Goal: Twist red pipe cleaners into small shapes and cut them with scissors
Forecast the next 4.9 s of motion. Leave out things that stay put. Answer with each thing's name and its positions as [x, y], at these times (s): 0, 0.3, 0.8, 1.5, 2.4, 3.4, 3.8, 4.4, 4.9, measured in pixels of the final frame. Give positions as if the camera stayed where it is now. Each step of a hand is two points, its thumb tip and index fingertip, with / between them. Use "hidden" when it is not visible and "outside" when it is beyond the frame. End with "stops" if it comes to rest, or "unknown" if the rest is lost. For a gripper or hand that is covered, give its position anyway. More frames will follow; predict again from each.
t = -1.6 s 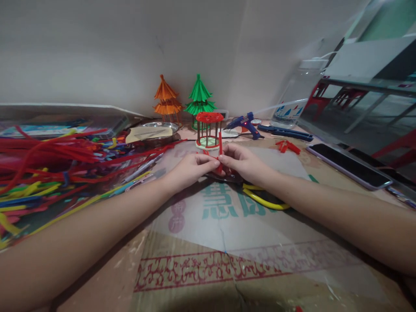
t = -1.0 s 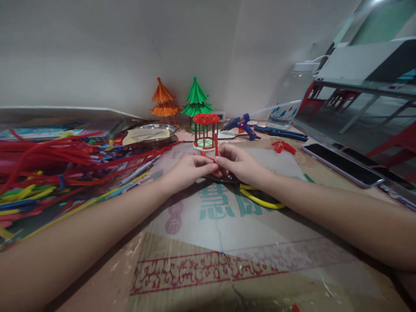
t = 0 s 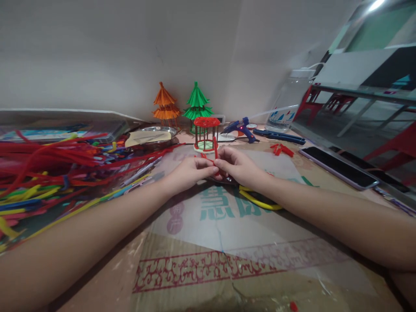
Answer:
yellow and red handled scissors: [250, 191] [250, 191] [249, 189] [268, 179] [264, 171] stops
short red pipe cleaner: [216, 153] [215, 156] [214, 155] [207, 152] [218, 157] stops
left hand: [221, 170]/[221, 176] [222, 170]/[219, 176] [220, 168]/[217, 174] [216, 159]/[212, 166] [222, 172]/[220, 178] stops
right hand: [213, 162]/[217, 163] [215, 157]/[219, 160] [240, 180]/[238, 179] [259, 179]/[242, 175] [255, 182]/[247, 172] [258, 185]/[250, 179] [257, 186]/[249, 178] [258, 184]/[251, 179] [258, 186]/[254, 180]

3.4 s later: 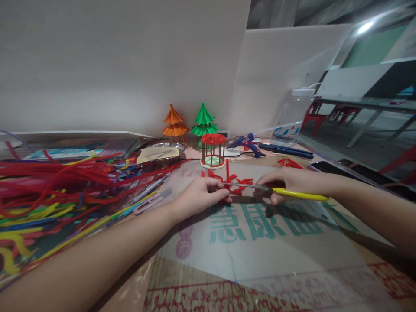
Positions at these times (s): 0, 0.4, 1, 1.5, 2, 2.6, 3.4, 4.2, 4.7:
yellow and red handled scissors: [276, 191] [276, 190] [277, 190] [277, 190] [275, 191] [274, 184] [259, 210] stops
short red pipe cleaner: [228, 176] [227, 176] [228, 175] [227, 175] [227, 172] [224, 177] [206, 166] [210, 164] [219, 171]
left hand: [231, 192]/[229, 200] [232, 192]/[229, 199] [232, 191]/[228, 199] [233, 190]/[229, 198] [233, 186]/[226, 192] [229, 183]/[225, 189] [205, 168]/[209, 163] [212, 168]/[213, 171] [220, 175]/[221, 180]
right hand: [269, 204]/[259, 196] [268, 205]/[258, 195] [269, 203]/[260, 196] [269, 204]/[263, 198] [261, 200]/[261, 196] [261, 191]/[260, 189] [257, 202]/[248, 200] [231, 164]/[231, 169] [217, 172]/[223, 174]

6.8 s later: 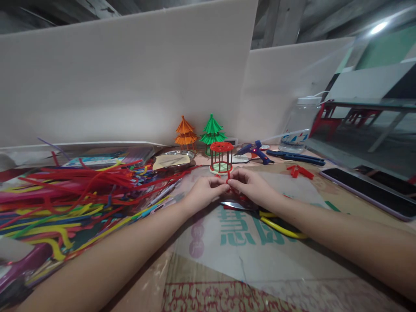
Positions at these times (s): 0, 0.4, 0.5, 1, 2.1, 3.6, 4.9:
right hand: [227, 181]/[230, 182] [228, 180]/[229, 179] [230, 178]/[227, 171] [230, 178]/[227, 173] [227, 181]/[230, 181] [230, 178]/[225, 173] [227, 181]/[230, 181]

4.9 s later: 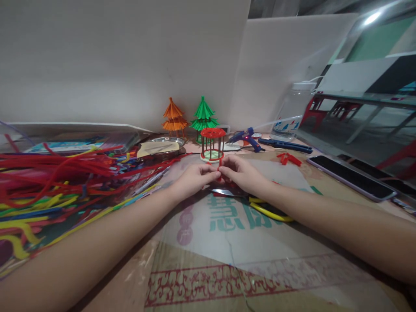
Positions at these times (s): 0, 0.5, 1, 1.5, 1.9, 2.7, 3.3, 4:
yellow and red handled scissors: [254, 202] [254, 202] [254, 202] [254, 202] [255, 198] [272, 154] [284, 146] [261, 183]
short red pipe cleaner: [220, 166] [220, 166] [219, 165] [219, 166] [211, 157] [214, 156] [234, 152] [216, 171]
left hand: [222, 174]/[222, 179] [223, 174]/[222, 179] [223, 176]/[221, 179] [222, 175]/[219, 179] [213, 162]/[209, 166] [221, 165]/[217, 169] [240, 161]/[236, 164] [217, 178]/[216, 182]
right hand: [218, 169]/[220, 169] [218, 169]/[221, 169] [222, 168]/[223, 164] [256, 188]/[249, 182] [267, 200]/[245, 192] [273, 161]/[261, 151] [271, 157]/[262, 143] [254, 195]/[245, 182]

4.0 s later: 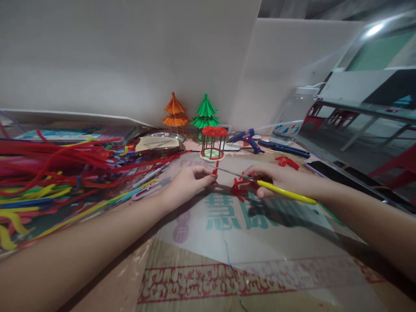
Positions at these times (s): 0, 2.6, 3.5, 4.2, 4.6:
right hand: [252, 195]/[244, 182] [249, 196]/[244, 189] [252, 197]/[243, 187] [244, 198]/[244, 195] [242, 195]/[249, 199]

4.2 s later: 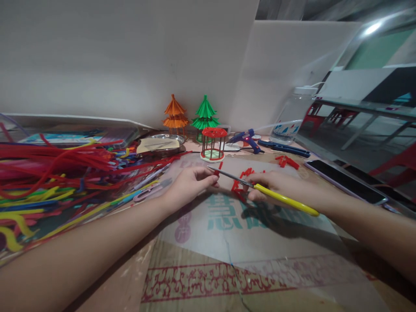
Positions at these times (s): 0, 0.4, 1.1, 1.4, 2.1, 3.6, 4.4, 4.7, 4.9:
yellow and red handled scissors: [259, 188] [258, 186] [273, 172] [271, 172] [269, 171] hidden [259, 167] [263, 170] [263, 170]
short red pipe cleaner: [218, 172] [217, 173] [216, 181] [217, 183] [217, 183] hidden hidden hidden hidden
long red pipe cleaner: hidden hidden hidden hidden hidden [172, 157] [206, 123] [229, 164] [232, 169]
left hand: [219, 177]/[217, 183] [220, 178]/[218, 182] [216, 184]/[215, 186] [204, 170]/[206, 170] [287, 225]/[309, 216] [157, 157]/[160, 161] [192, 134]/[186, 143] [213, 165]/[214, 166] [214, 167]/[215, 167]
right hand: [244, 198]/[244, 194] [242, 195]/[249, 199] [264, 177]/[267, 170] stops

